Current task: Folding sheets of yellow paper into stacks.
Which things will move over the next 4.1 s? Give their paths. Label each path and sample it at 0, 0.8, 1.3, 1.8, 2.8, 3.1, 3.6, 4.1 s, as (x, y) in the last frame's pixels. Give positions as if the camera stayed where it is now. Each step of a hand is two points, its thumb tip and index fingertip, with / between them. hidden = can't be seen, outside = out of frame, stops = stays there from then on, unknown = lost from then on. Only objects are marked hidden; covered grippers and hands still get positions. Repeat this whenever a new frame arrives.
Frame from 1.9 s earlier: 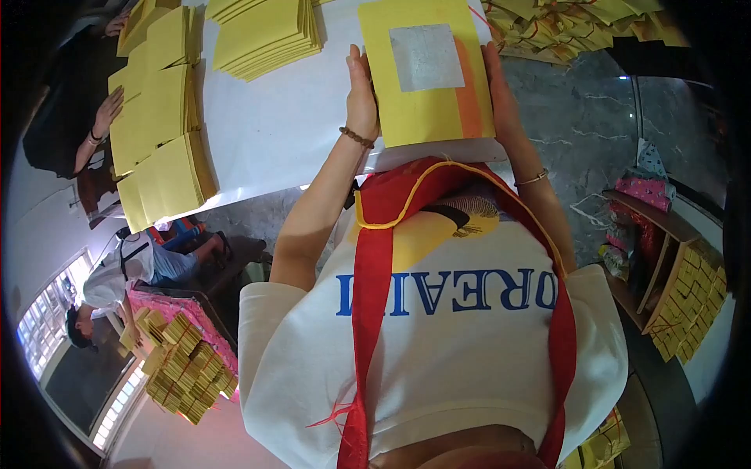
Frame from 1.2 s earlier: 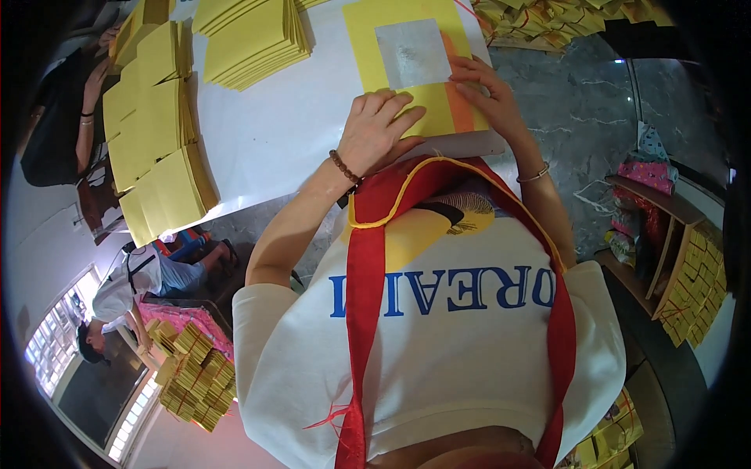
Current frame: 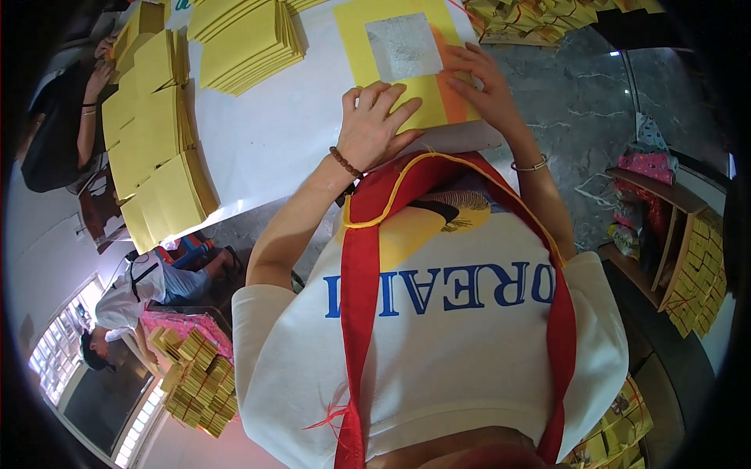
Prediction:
yellow paper sheets with silver square: (406, 59) (406, 53) (405, 50) (406, 48) (416, 74) (413, 86) (411, 72) (412, 67)
left hand: (415, 132)/(418, 101) (408, 102)/(405, 98) (406, 94)/(401, 95) (403, 94)/(401, 97) (372, 112)/(386, 86) (387, 129)/(391, 109) (380, 79)/(380, 80) (370, 86)/(369, 83)
right hand: (454, 81)/(448, 66) (484, 78)/(453, 85) (473, 86)/(449, 75) (471, 91)/(453, 75) (456, 91)/(479, 33) (459, 125)/(448, 105) (455, 86)/(452, 59) (451, 77)/(450, 55)

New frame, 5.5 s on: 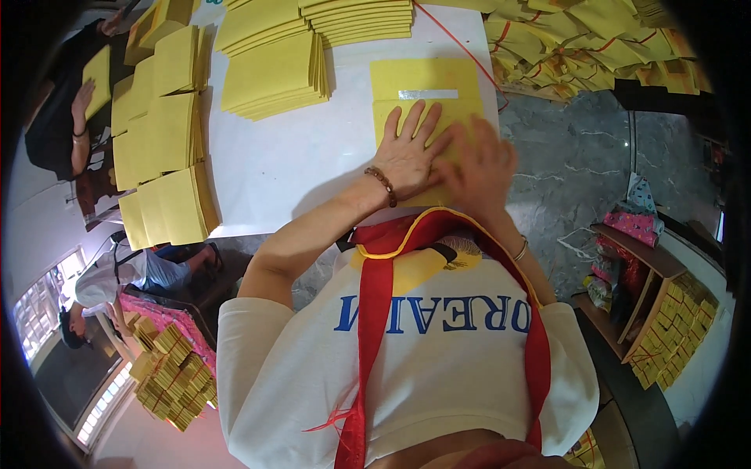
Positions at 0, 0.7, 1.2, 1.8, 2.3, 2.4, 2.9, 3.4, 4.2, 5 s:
yellow paper sheets with silver square: (432, 136) (428, 136) (429, 131) (276, 64) (276, 66) (279, 68) (266, 68) stops
left hand: (447, 168)/(454, 126) (432, 175)/(433, 125) (434, 158)/(444, 129) (268, 90)/(279, 61) (298, 95)/(280, 62) (301, 98)/(280, 64) (314, 106)/(309, 74) (374, 126)/(372, 101) (423, 193)/(423, 185) (418, 167)/(416, 165)
right hand: (451, 152)/(468, 123) (424, 174)/(430, 132) (496, 158)/(518, 128) (472, 170)/(482, 140) (472, 171)/(481, 144) (474, 171)/(482, 144) (505, 139)/(494, 120) (494, 130)/(477, 110) (476, 158)/(466, 155) (496, 145)/(466, 149)

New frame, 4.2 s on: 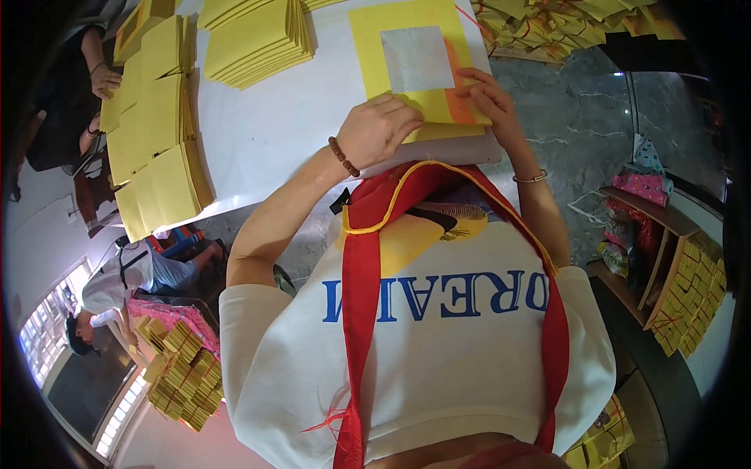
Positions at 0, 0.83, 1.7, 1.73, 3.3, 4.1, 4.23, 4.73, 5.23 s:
yellow paper sheets with silver square: (417, 64) (415, 62) (419, 66) (418, 64) (417, 82) stops
left hand: (417, 130)/(416, 123) (409, 106)/(407, 107) (381, 107)/(395, 80) (380, 106)/(395, 79) (384, 86)/(359, 60) (436, 117)/(436, 78) (420, 109)/(419, 71) (429, 134)/(419, 80) (430, 117)/(447, 80)
right hand: (470, 94)/(459, 94) (488, 79)/(458, 89) (463, 105)/(461, 77) (462, 104)/(462, 75) (454, 90)/(458, 68) (426, 96)/(432, 57) (415, 103)/(419, 61) (415, 105)/(416, 64) (439, 91)/(435, 55)

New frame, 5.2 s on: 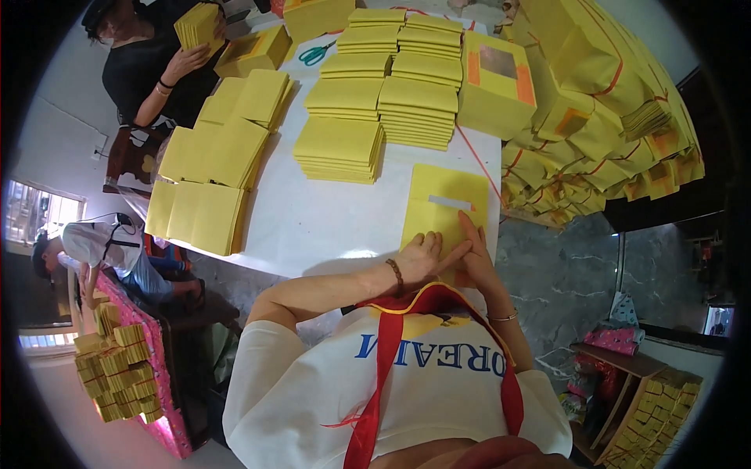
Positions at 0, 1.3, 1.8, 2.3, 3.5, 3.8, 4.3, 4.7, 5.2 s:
yellow paper sheets with silver square: (444, 233) (342, 222) stops
yellow paper sheets with silver square: hidden (448, 226) (442, 224) (445, 222) (445, 220) (445, 220) (445, 220) (445, 218) (442, 242)
left hand: (441, 263)/(463, 240) (347, 238)/(343, 225) (430, 283)/(441, 272) (437, 267)/(443, 258) (437, 253)/(433, 253) (437, 251)/(434, 254) (438, 250)/(435, 254) (414, 266)/(438, 231) (405, 262)/(418, 254)
right hand: (455, 246)/(461, 216) (472, 248)/(474, 236) (464, 245)/(464, 237) (485, 239)/(467, 242) (484, 240)/(474, 241) (494, 240)/(474, 242) (497, 242)/(473, 242) (472, 251)/(473, 241) (477, 278)/(476, 268)

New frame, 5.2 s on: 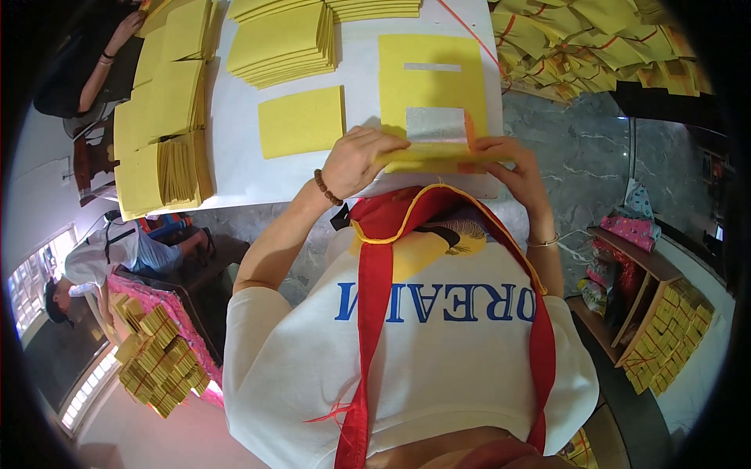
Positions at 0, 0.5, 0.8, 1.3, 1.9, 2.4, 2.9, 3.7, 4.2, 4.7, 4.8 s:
yellow paper sheets with silver square: (434, 123) (433, 107) (430, 106) (431, 108) (429, 110) (418, 111) (333, 52) (307, 120) (298, 120) stops
left hand: (392, 154)/(405, 142) (398, 110)/(398, 110) (401, 106)/(391, 96) (443, 129)/(450, 100) (412, 122)/(410, 88) (412, 125)/(428, 105) (318, 98)/(327, 74) (310, 151)/(307, 118) (404, 159)/(416, 134) (433, 153)/(432, 146) (432, 150)/(429, 145)
right hand: (485, 162)/(482, 151) (475, 117)/(479, 99) (472, 114)/(478, 98) (470, 116)/(477, 100) (417, 130)/(427, 90) (455, 97)/(457, 64) (486, 104)/(489, 87) (481, 110)/(479, 98) (471, 120)/(471, 109) (476, 116)/(471, 112) (475, 115)/(470, 111)

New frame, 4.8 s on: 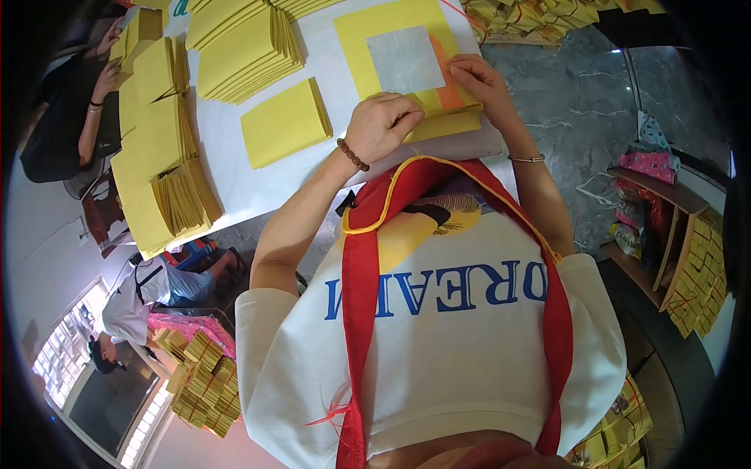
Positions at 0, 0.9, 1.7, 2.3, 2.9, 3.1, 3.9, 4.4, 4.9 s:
yellow paper sheets with silver square: (406, 63) (406, 62) (420, 90) (411, 72) (409, 70) (405, 69) (408, 75) (408, 77) (366, 55)
left hand: (418, 117)/(415, 113) (408, 104)/(408, 107) (369, 122)/(385, 100) (374, 92)/(368, 84) (373, 86)/(354, 76) (372, 83)/(345, 62) (436, 100)/(433, 62) (429, 96)/(428, 70) (378, 76)/(376, 55)
right hand: (455, 72)/(449, 69) (469, 66)/(450, 71) (469, 112)/(461, 97) (450, 81)/(452, 55) (450, 77)/(453, 54) (450, 77)/(453, 55) (437, 83)/(433, 51) (441, 86)/(424, 52) (485, 52)/(479, 33)

